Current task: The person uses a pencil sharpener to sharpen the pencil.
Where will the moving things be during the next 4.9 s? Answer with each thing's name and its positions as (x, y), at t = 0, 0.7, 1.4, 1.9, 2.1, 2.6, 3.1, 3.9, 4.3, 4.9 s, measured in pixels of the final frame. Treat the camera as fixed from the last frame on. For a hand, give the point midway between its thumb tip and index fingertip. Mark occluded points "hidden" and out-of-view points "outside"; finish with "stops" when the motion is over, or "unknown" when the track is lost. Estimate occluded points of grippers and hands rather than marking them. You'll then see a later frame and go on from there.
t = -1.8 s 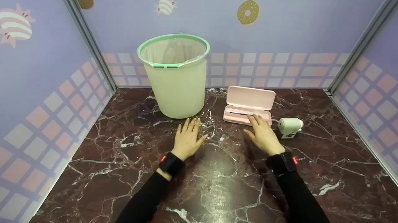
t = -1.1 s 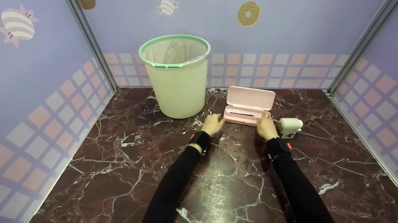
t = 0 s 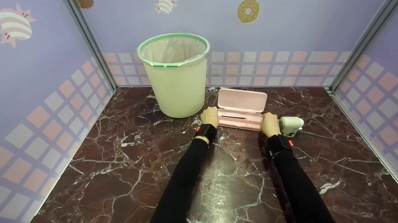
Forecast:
pink pencil case: (241, 110) (222, 121) (208, 126) stops
dark pencil: (234, 117) (216, 129) (203, 134) (203, 134) (203, 134) (203, 134) (203, 134) (203, 133) (204, 126) (206, 123)
left hand: (212, 111) (197, 123) (186, 130) (184, 128) (186, 126) (199, 129) (197, 126) (198, 130) (197, 123) (200, 121)
right hand: (260, 118) (245, 129) (232, 134) (232, 135) (231, 134) (232, 135) (232, 135) (233, 135) (232, 135) (235, 127)

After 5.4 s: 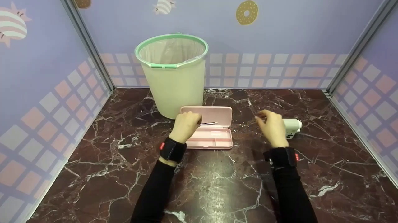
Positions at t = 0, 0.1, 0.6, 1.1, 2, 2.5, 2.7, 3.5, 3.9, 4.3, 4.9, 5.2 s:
dark pencil: (203, 124) (203, 124) (202, 124) (201, 124) (199, 123) (201, 124) (202, 124) (214, 129) (222, 131) (226, 131) stops
pale green crank pencil sharpener: (290, 128) (290, 128) (286, 128) (286, 128) (283, 129) (269, 132) (258, 133) (247, 135) stops
left hand: (197, 122) (196, 122) (196, 122) (195, 122) (194, 121) (195, 122) (196, 122) (207, 127) (214, 127) (218, 127) (221, 130) (222, 129)
right hand: (255, 113) (264, 111) (286, 120) (281, 122) (278, 123) (265, 126) (254, 127) (242, 129) stops

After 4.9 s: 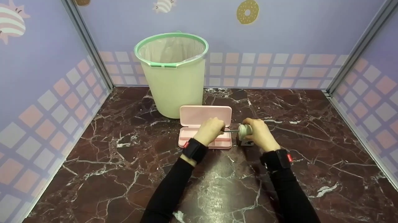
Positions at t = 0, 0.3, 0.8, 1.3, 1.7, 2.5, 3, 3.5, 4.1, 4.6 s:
dark pencil: (227, 131) (228, 130) (230, 130) (235, 130) (235, 130) (217, 130) (221, 130) stops
left hand: (221, 130) (221, 129) (223, 127) (228, 126) (228, 126) (245, 127) (250, 129) stops
right hand: (242, 129) (242, 129) (241, 129) (242, 129) (242, 129) (255, 129) (258, 134) (261, 142) (263, 129) (261, 117)

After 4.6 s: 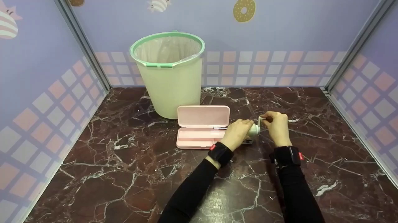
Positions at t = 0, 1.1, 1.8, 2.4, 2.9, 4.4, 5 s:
right hand: (259, 116) (256, 124) (258, 138) (262, 139) (261, 129) (256, 127) (258, 140)

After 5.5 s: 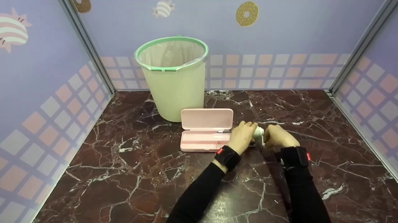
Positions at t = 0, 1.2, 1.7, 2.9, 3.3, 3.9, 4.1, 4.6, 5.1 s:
right hand: (264, 144) (265, 127) (265, 122) (260, 127) unknown

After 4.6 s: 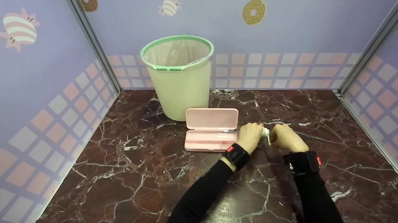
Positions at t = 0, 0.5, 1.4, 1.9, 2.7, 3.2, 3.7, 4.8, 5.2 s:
right hand: (272, 142) (271, 136) (270, 119) (266, 126) (267, 143) (270, 145) (272, 142) (271, 139) (271, 135)

